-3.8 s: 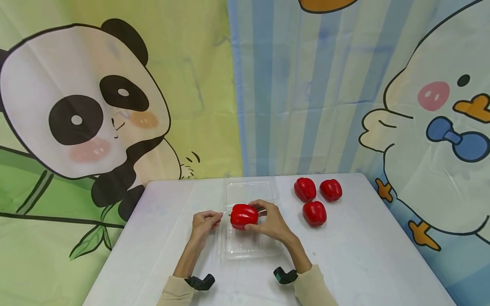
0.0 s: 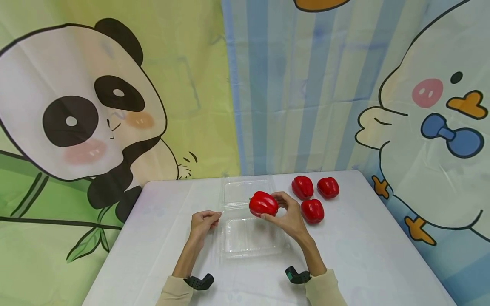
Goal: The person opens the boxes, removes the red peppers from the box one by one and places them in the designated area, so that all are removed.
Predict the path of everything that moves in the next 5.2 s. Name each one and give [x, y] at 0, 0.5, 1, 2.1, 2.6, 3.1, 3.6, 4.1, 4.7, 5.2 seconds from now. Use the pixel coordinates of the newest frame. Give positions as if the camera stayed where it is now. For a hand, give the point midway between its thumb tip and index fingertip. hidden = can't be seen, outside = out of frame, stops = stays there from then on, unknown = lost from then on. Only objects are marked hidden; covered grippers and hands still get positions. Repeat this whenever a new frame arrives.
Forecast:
red bell pepper: [263, 204] [265, 204] [268, 203] [274, 202] [276, 201] [280, 200] [285, 198] [289, 198] [294, 197] [298, 197]
right hand: [264, 207] [267, 206] [269, 206] [276, 204] [278, 203] [283, 202] [288, 200] [293, 200] [297, 200] [301, 199]

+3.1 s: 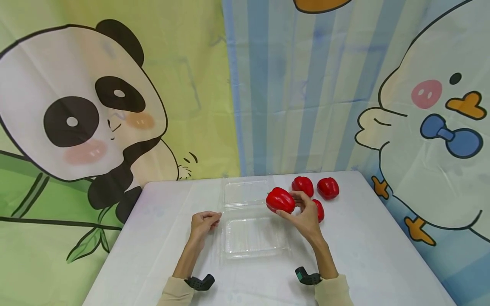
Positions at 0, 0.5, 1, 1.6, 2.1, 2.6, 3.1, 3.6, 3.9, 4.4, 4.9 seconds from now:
red bell pepper: [280, 201] [285, 198] [290, 199] [294, 198] [298, 198] [301, 197] [309, 195] [316, 195] [320, 196] [327, 196] [334, 198]
right hand: [283, 203] [288, 201] [293, 200] [297, 200] [302, 199] [305, 199] [313, 197] [321, 197] [325, 197] [332, 199] [339, 200]

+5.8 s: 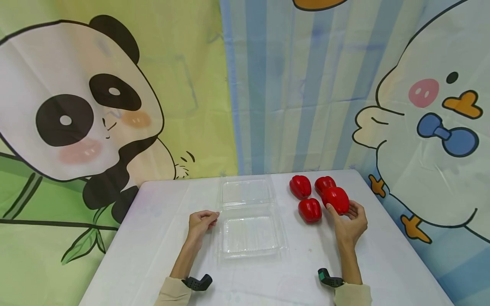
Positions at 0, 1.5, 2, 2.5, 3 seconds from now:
right hand: [340, 203] [342, 212] stops

